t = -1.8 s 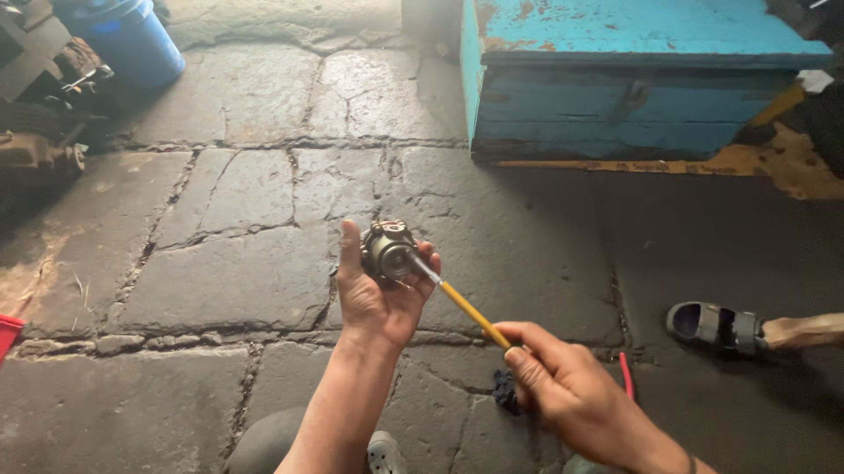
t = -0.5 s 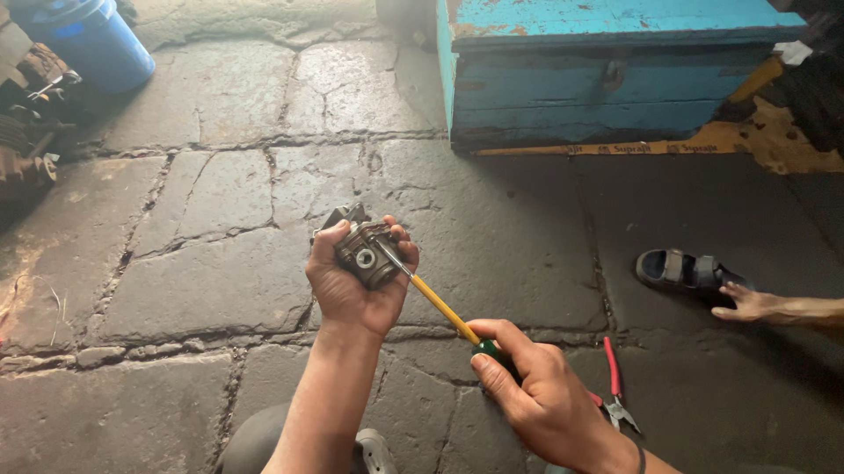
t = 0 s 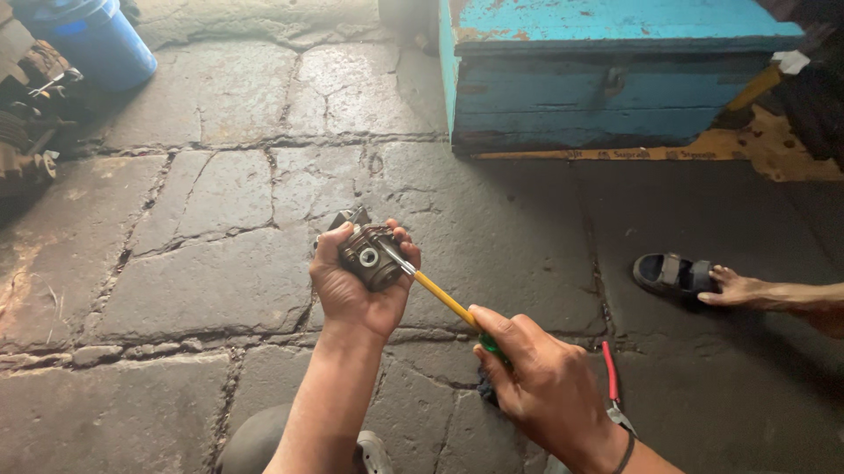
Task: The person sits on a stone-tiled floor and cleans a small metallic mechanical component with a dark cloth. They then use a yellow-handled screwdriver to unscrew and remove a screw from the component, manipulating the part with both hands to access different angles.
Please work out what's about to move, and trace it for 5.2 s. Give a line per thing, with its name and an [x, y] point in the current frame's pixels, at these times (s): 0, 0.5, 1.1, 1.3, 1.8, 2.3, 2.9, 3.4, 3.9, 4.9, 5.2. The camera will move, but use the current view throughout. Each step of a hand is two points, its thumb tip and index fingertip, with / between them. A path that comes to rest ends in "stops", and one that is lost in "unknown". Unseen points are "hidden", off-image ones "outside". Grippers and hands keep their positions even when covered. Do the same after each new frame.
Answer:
small metal mechanical component: [368, 252] [367, 244] [366, 255] [378, 255] [387, 247] [386, 246] [375, 244] [369, 238] [389, 246] [387, 248] [373, 250]
screwdriver with yellow shaft and green handle: [467, 317] [464, 335] [453, 344] [464, 349] [466, 331] [471, 319] [469, 325] [452, 317] [473, 304] [470, 312] [471, 323]
left hand: [346, 225]/[376, 223] [343, 221]/[363, 214] [339, 229]/[387, 221] [349, 228]/[398, 220] [364, 219]/[402, 216] [366, 217]/[397, 218] [351, 220]/[376, 215] [346, 215]/[371, 214] [367, 221]/[381, 221] [371, 218]/[385, 223] [354, 220]/[367, 221]
right hand: [477, 349]/[476, 307] [492, 326]/[445, 355] [476, 344]/[466, 396] [481, 344]/[483, 403] [484, 328]/[490, 389] [481, 340]/[486, 369] [496, 326]/[460, 359] [473, 309]/[499, 376] [475, 308]/[508, 344] [465, 321]/[487, 339] [507, 346]/[456, 330]

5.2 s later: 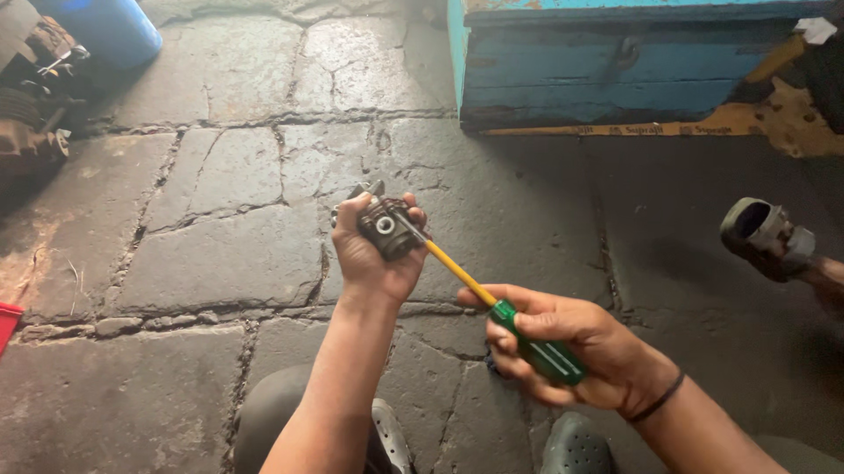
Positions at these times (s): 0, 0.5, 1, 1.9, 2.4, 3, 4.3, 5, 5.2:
small metal mechanical component: [384, 224] [377, 219] [370, 218] [369, 229] [370, 228] [370, 235] [375, 227] [379, 234] [380, 232]
screwdriver with yellow shaft and green handle: [483, 294] [471, 278] [465, 307] [448, 285] [453, 301] [459, 311] [459, 305] [456, 294] [457, 291]
left hand: [364, 193]/[378, 195] [354, 190]/[374, 190] [339, 191]/[385, 185] [345, 202]/[366, 204] [340, 203]/[384, 197] [349, 207]/[370, 210] [352, 194]/[376, 208] [359, 201]/[378, 213] [359, 203]/[378, 215]
right hand: [519, 316]/[467, 302] [466, 309]/[466, 277] [493, 293]/[436, 305] [456, 293]/[452, 310] [470, 303]/[436, 320] [464, 324]/[444, 303] [479, 347]/[461, 287] [473, 333]/[455, 275] [477, 331]/[461, 274]

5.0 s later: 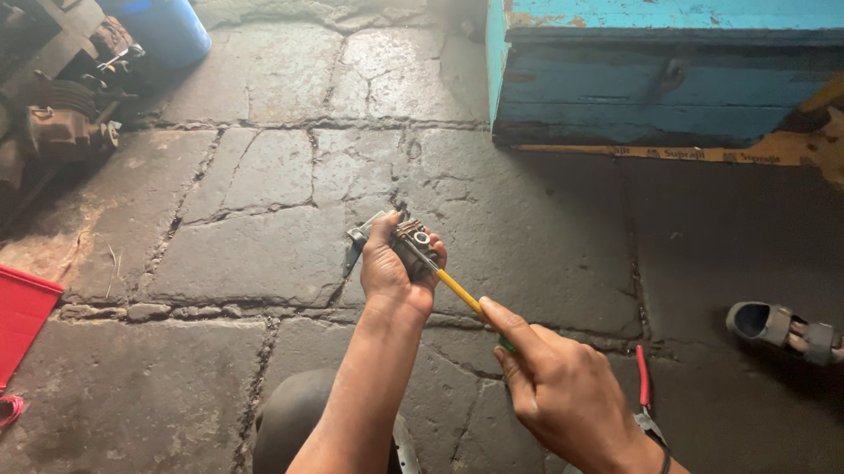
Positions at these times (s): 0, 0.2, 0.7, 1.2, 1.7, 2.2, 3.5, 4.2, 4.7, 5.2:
screwdriver with yellow shaft and green handle: [481, 311] [482, 308] [488, 336] [486, 334] [485, 334] [484, 338] [489, 316] [486, 301] [491, 333] [503, 332]
left hand: [390, 210]/[408, 223] [390, 212]/[408, 225] [392, 214]/[412, 219] [394, 211]/[415, 216] [395, 215]/[420, 218] [401, 213]/[420, 217] stops
right hand: [497, 352]/[482, 291] [500, 350]/[488, 291] [514, 339]/[473, 356] [514, 343]/[477, 354] [515, 340]/[477, 342] [497, 330]/[521, 391] [485, 343]/[492, 328] [503, 336]/[496, 289] [507, 337]/[461, 315] [516, 345]/[480, 314]

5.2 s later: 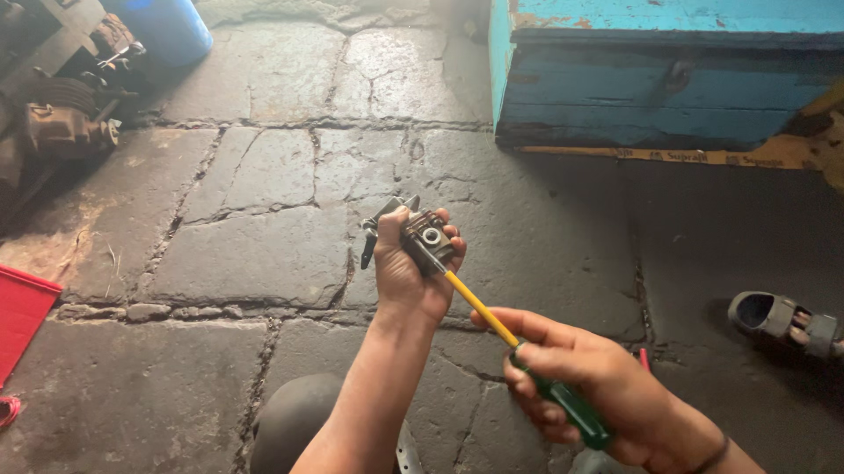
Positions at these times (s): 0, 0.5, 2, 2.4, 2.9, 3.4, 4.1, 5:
small metal mechanical component: [422, 238] [418, 242] [416, 241] [413, 242] [411, 243] [417, 240] [415, 218] [397, 220]
screwdriver with yellow shaft and green handle: [506, 334] [491, 318] [497, 333] [490, 305] [491, 331] [498, 343] [507, 307] [487, 315]
left hand: [404, 209]/[418, 213] [398, 212]/[413, 214] [396, 212]/[417, 216] [392, 213]/[409, 216] [390, 212]/[411, 218] [397, 209]/[421, 211] [400, 184]/[419, 192] [375, 190]/[401, 194]
right hand: [520, 348]/[483, 316] [509, 342]/[506, 285] [514, 354]/[465, 319] [510, 339]/[506, 277] [500, 360]/[490, 304] [528, 364]/[475, 325] [554, 340]/[499, 296] [526, 328]/[485, 298]

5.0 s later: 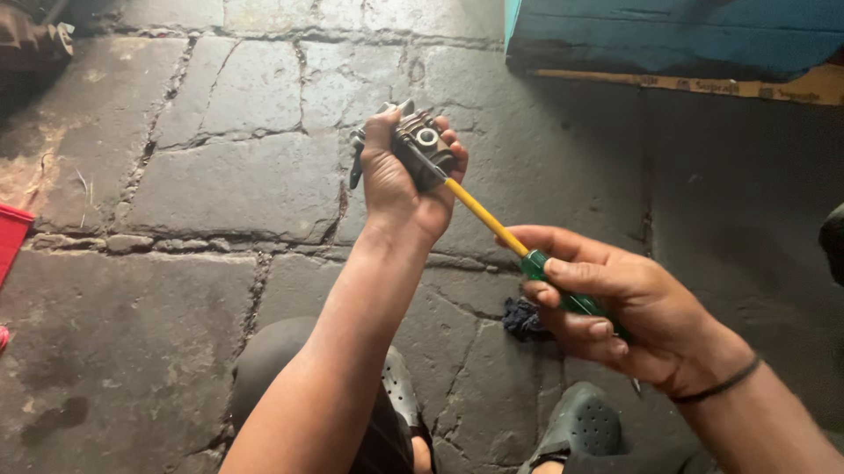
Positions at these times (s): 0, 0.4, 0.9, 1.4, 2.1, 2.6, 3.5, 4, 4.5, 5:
small metal mechanical component: [415, 145] [414, 143] [404, 159] [417, 160] [420, 166] [429, 171] [439, 175] [448, 178] stops
screwdriver with yellow shaft and green handle: [514, 245] [523, 223] [507, 223] [513, 244] [523, 233] [530, 249] [535, 262] [533, 259] [528, 279] [531, 268]
left hand: [392, 110]/[420, 116] [393, 109]/[418, 114] [381, 122]/[406, 129] [395, 125]/[420, 133] [403, 136]/[418, 143] [412, 138]/[428, 147] [430, 143]/[427, 155] [440, 147]/[440, 160] stops
right hand: [558, 258]/[512, 229] [551, 244]/[538, 206] [519, 264]/[501, 214] [523, 281]/[504, 247] [547, 269]/[538, 238] [555, 256]/[531, 251] [520, 269]/[522, 274] [512, 253]/[523, 259] [506, 249]/[513, 263] [512, 234]/[499, 246]

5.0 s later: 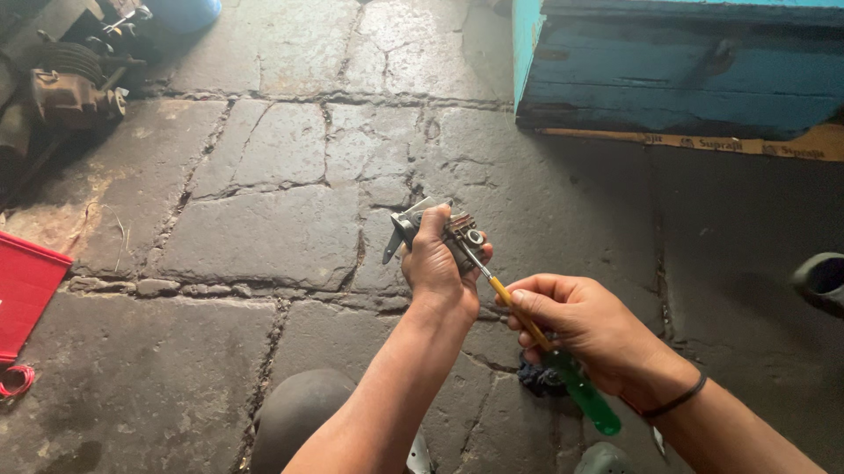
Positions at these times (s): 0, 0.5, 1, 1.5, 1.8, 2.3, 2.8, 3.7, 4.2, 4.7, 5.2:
small metal mechanical component: [451, 237] [459, 238] [482, 235] [482, 236] [481, 237] [481, 236] [480, 237] [481, 239] [482, 243] [469, 235] [449, 229]
screwdriver with yellow shaft and green handle: [533, 329] [573, 286] [562, 240] [566, 248] [562, 248] [564, 246] [561, 245] [565, 254] [555, 258] [567, 255] [553, 307]
left hand: [445, 207]/[441, 217] [443, 209]/[453, 214] [471, 214]/[467, 220] [475, 210]/[481, 218] [475, 211]/[476, 219] [474, 213]/[474, 217] [475, 213]/[478, 220] [475, 215]/[472, 224] [481, 218]/[479, 224] [456, 208]/[451, 211] [437, 201]/[441, 205]
right hand: [514, 293]/[500, 304] [520, 268]/[527, 271] [511, 228]/[528, 224] [516, 236]/[524, 221] [515, 234]/[522, 223] [515, 232]/[526, 224] [516, 235]/[526, 226] [514, 234]/[530, 225] [511, 247]/[526, 239] [525, 248]/[549, 225] [515, 259]/[510, 276]

